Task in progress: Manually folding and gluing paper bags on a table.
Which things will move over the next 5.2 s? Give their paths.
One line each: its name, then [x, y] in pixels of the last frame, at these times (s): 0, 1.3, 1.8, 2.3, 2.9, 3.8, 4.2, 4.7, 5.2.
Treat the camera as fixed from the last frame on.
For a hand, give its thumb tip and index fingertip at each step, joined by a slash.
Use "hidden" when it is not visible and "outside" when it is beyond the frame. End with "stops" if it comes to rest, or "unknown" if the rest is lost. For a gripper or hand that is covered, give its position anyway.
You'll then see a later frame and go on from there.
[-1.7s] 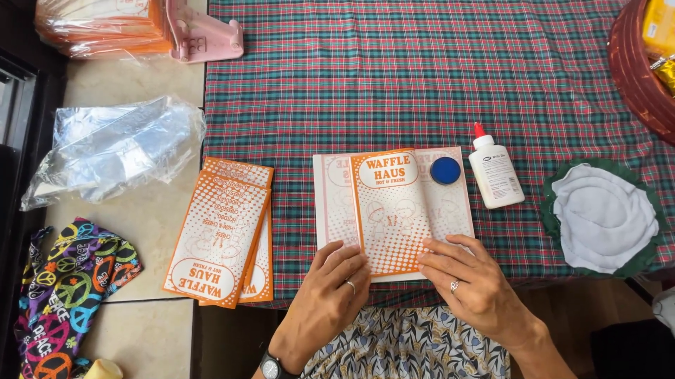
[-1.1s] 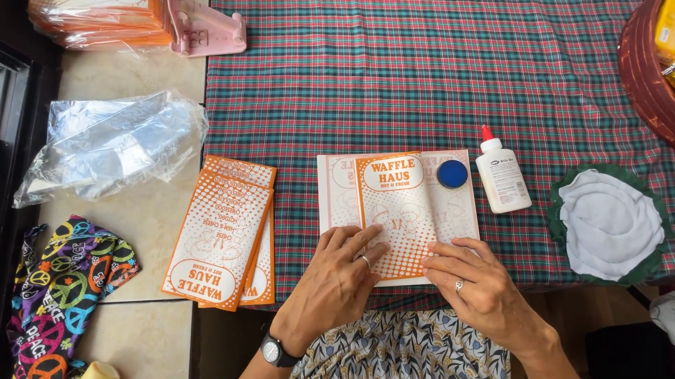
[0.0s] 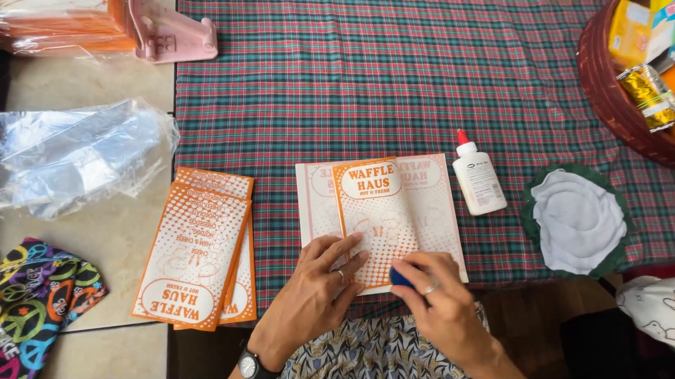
folded orange and white paper bag: [377, 223] [380, 227] [378, 229] [379, 225] [378, 234] [213, 245] [204, 239] stops
small round blue container: [403, 276] [387, 265] [397, 286] [418, 237] [420, 277] [511, 261] [521, 249] stops
left hand: [365, 285]/[366, 253] [368, 281]/[361, 245] [366, 280]/[360, 244] [370, 278]/[367, 261] [366, 290]/[365, 273] [173, 217]/[147, 198] [304, 273]/[268, 240] [333, 311]/[315, 269] [329, 308]/[309, 263]
right hand: [394, 285]/[395, 262] [372, 277]/[380, 250] [383, 296]/[389, 268] [405, 242]/[409, 222] [410, 286]/[410, 265] [486, 257]/[495, 242] [454, 295]/[463, 253] [456, 300]/[472, 277] [376, 202]/[394, 169]

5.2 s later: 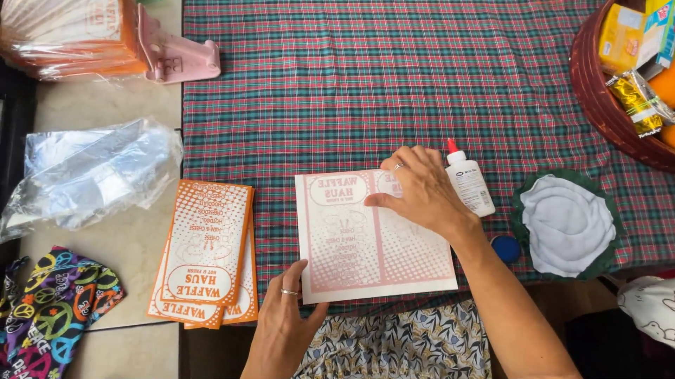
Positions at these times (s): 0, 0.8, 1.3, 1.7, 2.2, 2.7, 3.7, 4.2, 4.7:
left hand: [325, 305]/[305, 263] [324, 304]/[312, 266] [326, 307]/[316, 279] [323, 307]/[315, 279] [323, 307]/[315, 279] [327, 308]/[316, 279] [331, 307]/[316, 279] [331, 306]/[315, 280] [321, 298]/[314, 274]
right hand: [366, 205]/[384, 174] [442, 297]/[450, 266] [421, 298]/[433, 269] [388, 295]/[384, 280] [388, 295]/[384, 280] [389, 293]/[384, 278] [383, 294]/[385, 280] stops

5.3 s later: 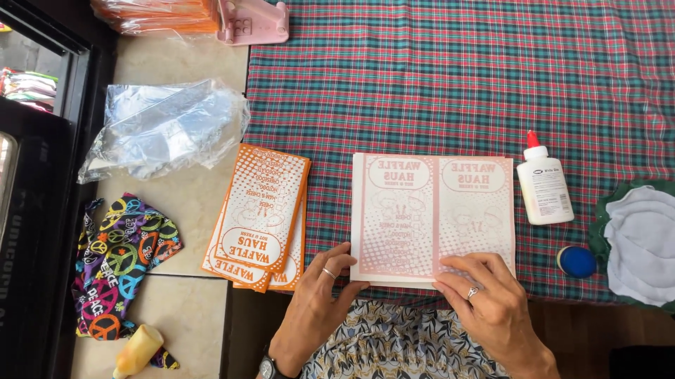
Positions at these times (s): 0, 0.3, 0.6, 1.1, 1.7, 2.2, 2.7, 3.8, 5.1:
left hand: [364, 285]/[353, 259] [361, 282]/[352, 268] [366, 279]/[360, 271] [369, 283]/[363, 268] [369, 289]/[361, 271] [361, 269]/[356, 267] [361, 267]/[354, 268] [374, 287]/[384, 267] [415, 336]/[431, 276]
right hand: [435, 281]/[439, 272] [436, 281]/[438, 271] [435, 281]/[438, 270] [435, 285]/[439, 277] [436, 278]/[442, 275] [433, 277]/[439, 273] [432, 275]/[440, 273] [432, 273]/[441, 270] [461, 275]/[470, 277]

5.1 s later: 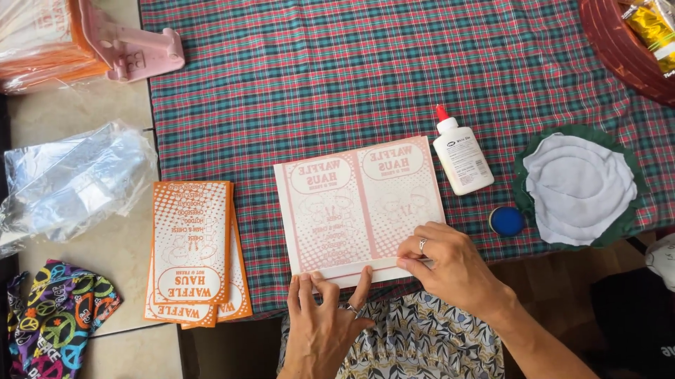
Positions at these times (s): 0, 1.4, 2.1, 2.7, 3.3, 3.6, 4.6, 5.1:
small round blue container: [506, 220] [506, 220] [508, 218] [444, 260] [415, 270] [361, 277] [346, 274] [337, 281]
left hand: [374, 328]/[370, 268] [334, 282]/[395, 259] [335, 286]/[393, 258] [343, 287]/[387, 258] [336, 301]/[353, 271] [331, 305]/[342, 274] [362, 289]/[344, 280] [353, 295]/[333, 280]
right hand: [397, 260]/[403, 261] [429, 254]/[437, 252] [491, 226]/[505, 211] [429, 271]/[431, 257] [402, 286]/[398, 273] [359, 294]/[355, 274] [377, 281]/[371, 275] [376, 283]/[368, 275]

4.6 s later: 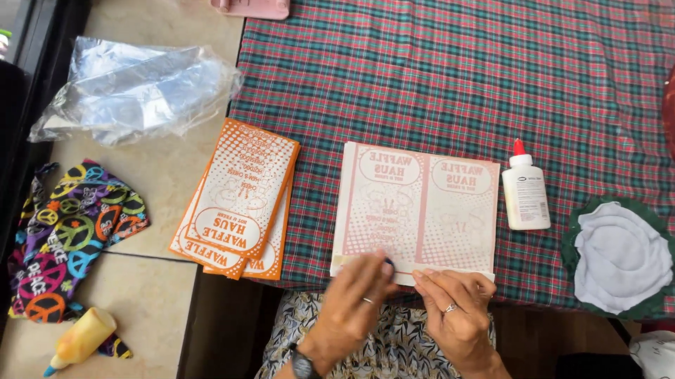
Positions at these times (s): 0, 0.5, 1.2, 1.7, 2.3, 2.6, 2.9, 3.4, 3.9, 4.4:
small round blue container: [386, 266] [381, 269] [327, 250] [405, 280] [473, 286] [545, 278] stops
printed Waffle Haus paper sheet: [418, 215] [415, 214] [416, 213] [417, 215] [421, 215] [418, 216] [425, 216] [415, 213] [408, 198] [406, 199]
left hand: [396, 286]/[390, 270] [389, 289]/[383, 266] [336, 262]/[328, 246] [387, 303]/[380, 271] [364, 269]/[385, 262] [374, 268]/[376, 263] [389, 271]/[389, 265] [365, 280]/[380, 270] [414, 276]/[409, 288] [434, 286]/[426, 266]
right hand: [416, 282]/[415, 274] [413, 283]/[412, 273] [414, 288]/[413, 274] [387, 288]/[406, 270] [459, 291]/[477, 275] [545, 294]/[548, 266] [420, 270]/[426, 260] [458, 247]/[457, 240] [459, 283]/[467, 274] [456, 283]/[462, 277]

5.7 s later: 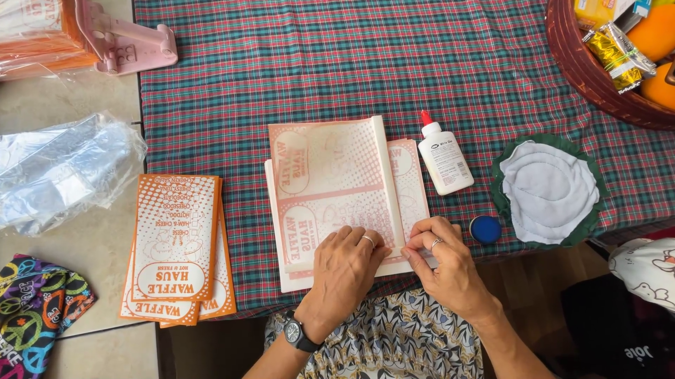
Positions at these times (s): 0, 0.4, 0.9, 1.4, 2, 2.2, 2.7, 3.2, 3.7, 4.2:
left hand: [389, 245]/[376, 248] [387, 246]/[380, 240] [386, 245]/[381, 232] [328, 262]/[312, 267] [310, 263]/[297, 269] [309, 263]/[297, 270] [304, 264]/[282, 259] [298, 285]/[313, 265] [333, 259]/[315, 259] [424, 252]/[429, 228]
right hand: [404, 250]/[411, 250] [402, 250]/[411, 251] [421, 268]/[403, 267] [387, 289]/[382, 260] [380, 287]/[375, 259] [380, 286]/[374, 260] [384, 284]/[375, 260] [384, 282]/[374, 263] [404, 277]/[375, 262] [408, 286]/[391, 288]

